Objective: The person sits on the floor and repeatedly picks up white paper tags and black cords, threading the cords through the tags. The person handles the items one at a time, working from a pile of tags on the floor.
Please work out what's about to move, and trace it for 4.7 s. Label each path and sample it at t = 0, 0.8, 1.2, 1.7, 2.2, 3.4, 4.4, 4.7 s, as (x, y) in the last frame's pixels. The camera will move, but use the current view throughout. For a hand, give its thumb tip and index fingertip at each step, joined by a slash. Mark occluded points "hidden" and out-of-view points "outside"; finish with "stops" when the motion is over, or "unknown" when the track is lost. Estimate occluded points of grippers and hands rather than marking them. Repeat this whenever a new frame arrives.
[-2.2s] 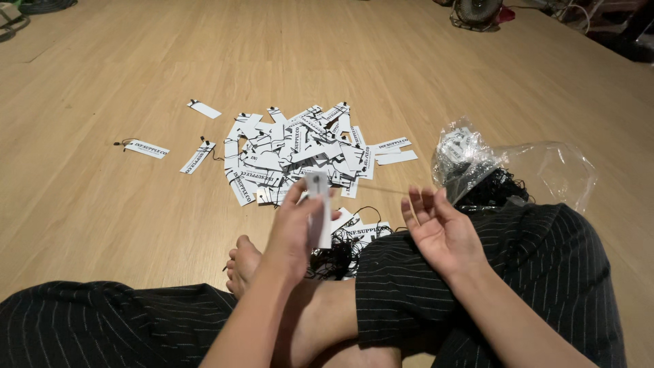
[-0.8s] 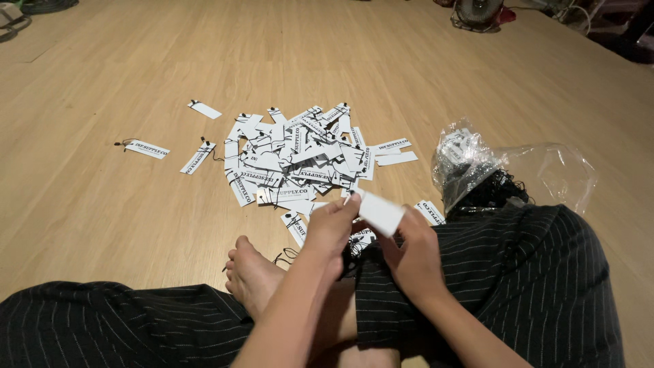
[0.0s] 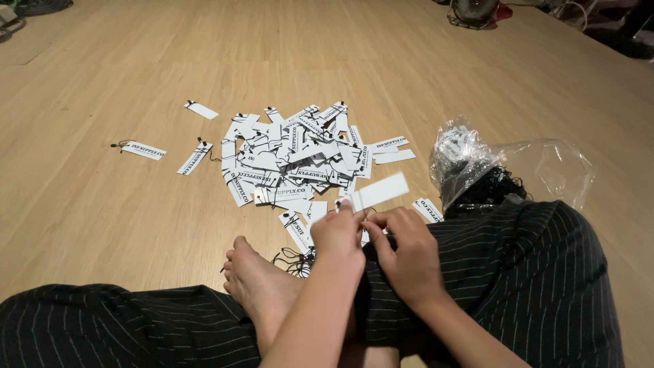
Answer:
white paper tag: (374, 193) (359, 243) (373, 210) (367, 211) (371, 231) (376, 223) (377, 217) (368, 226)
black cord: (358, 204) (369, 214) (372, 215) (359, 223) (376, 225) (376, 218) (377, 219) (371, 223)
left hand: (348, 198)/(348, 208) (366, 217)/(357, 225) (359, 211)/(358, 217) (351, 234)/(348, 220) (383, 231)/(379, 244) (375, 228)/(380, 213) (372, 231)/(381, 215) (369, 230)/(374, 226)
right hand: (363, 224)/(370, 226) (381, 218)/(383, 218) (380, 218)/(380, 217) (369, 228)/(366, 224) (385, 216)/(385, 218) (385, 224)/(378, 214) (383, 221)/(382, 222) (377, 227)/(372, 225)

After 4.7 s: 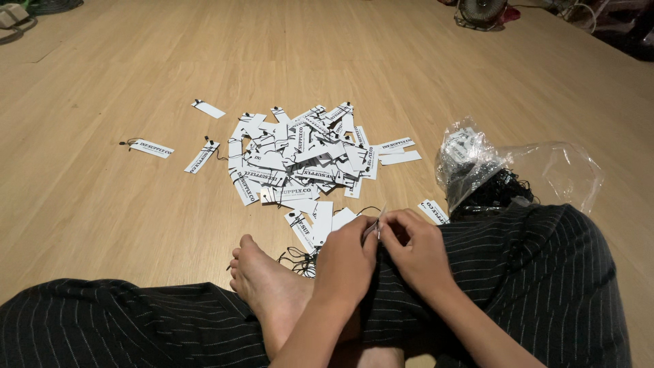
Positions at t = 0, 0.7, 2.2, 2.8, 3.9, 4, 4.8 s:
white paper tag: (375, 226) (375, 236) (315, 175) stops
black cord: hidden hidden hidden (349, 232) (365, 213) (363, 209) (388, 216)
left hand: (375, 231)/(380, 226) (370, 231)/(370, 235) (321, 258)/(314, 253) (352, 238)/(353, 226) (347, 228)/(342, 232) (325, 214)/(328, 222) (345, 222)/(342, 229)
right hand: (383, 227)/(378, 226) (377, 229)/(377, 230) (358, 249)/(367, 220) (354, 237)/(349, 237) (385, 209)/(385, 214) (400, 204)/(398, 210) (452, 199)/(441, 203)

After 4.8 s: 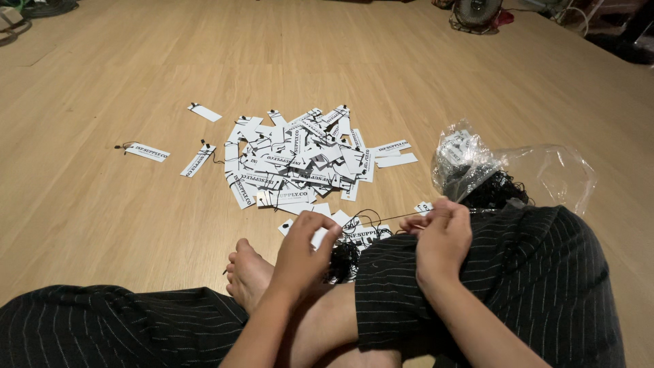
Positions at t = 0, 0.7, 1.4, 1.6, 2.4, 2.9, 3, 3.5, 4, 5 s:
white paper tag: (424, 209) (424, 209) (424, 209) hidden hidden hidden hidden (384, 227) (379, 231) hidden
black cord: (383, 220) (374, 215) (329, 248) hidden hidden hidden hidden hidden hidden hidden
left hand: (340, 225)/(337, 233) (371, 210)/(366, 221) (334, 249)/(337, 250) (336, 250)/(337, 253) (331, 249)/(335, 254) (331, 249)/(335, 254) (331, 249)/(334, 254) (376, 241)/(379, 223) (368, 248)/(368, 240) (384, 233)/(386, 235)
right hand: (446, 203)/(436, 206) (383, 203)/(364, 218) (396, 235)/(401, 238) (405, 219)/(412, 223) (400, 243)/(404, 248) (398, 246)/(403, 253) (395, 244)/(404, 251) (392, 245)/(396, 247) (389, 240)/(395, 246) (392, 226)/(404, 235)

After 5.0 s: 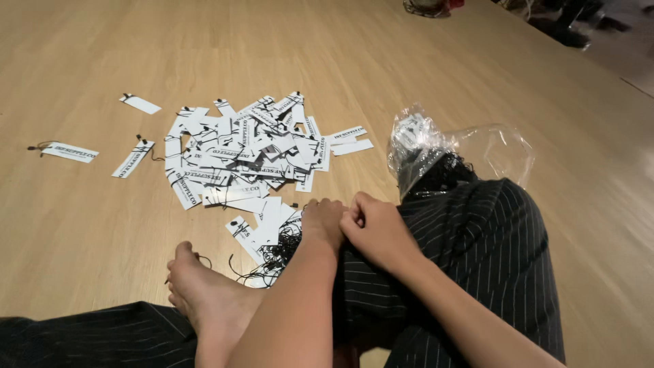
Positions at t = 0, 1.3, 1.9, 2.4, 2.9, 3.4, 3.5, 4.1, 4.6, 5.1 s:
white paper tag: hidden (331, 199) (311, 264) (314, 229) (332, 201) (319, 225) (335, 223) (357, 215) (343, 218) (350, 214)
black cord: hidden (346, 188) (345, 196) (313, 207) (304, 205) (329, 206) (339, 198) (352, 198) (342, 199) (352, 197)
left hand: (339, 222)/(342, 224) (328, 182)/(330, 176) (328, 194)/(327, 202) (298, 167)/(292, 179) (309, 185)/(310, 191) (326, 192)/(322, 191) (338, 194)/(336, 195) (354, 205)/(361, 205) (335, 193)/(341, 194) (345, 196)/(353, 195)
right hand: (341, 217)/(355, 225) (361, 191)/(357, 188) (354, 196)/(352, 197) (325, 216)/(324, 233) (327, 205)/(332, 213) (346, 196)/(347, 194) (342, 196)/(345, 198) (356, 191)/(357, 196) (341, 203)/(343, 203) (353, 198)/(355, 202)

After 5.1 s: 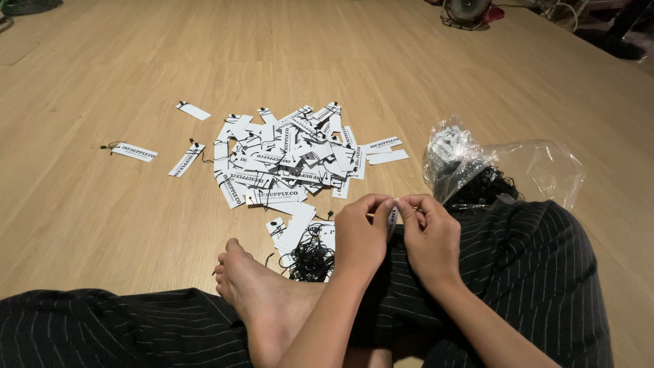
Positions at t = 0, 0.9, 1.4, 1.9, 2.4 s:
white paper tag: (392, 219) (382, 225) (441, 234) (423, 236) (375, 216)
black cord: (395, 202) (385, 202) (344, 189) (411, 197) (362, 191)
left hand: (389, 201)/(397, 200) (377, 199)/(384, 198) (268, 182)/(274, 180) (429, 202)/(408, 218) (357, 199)/(355, 206)
right hand: (397, 203)/(398, 207) (384, 202)/(385, 204) (407, 199)/(407, 215) (418, 195)/(414, 206) (379, 197)/(382, 199)

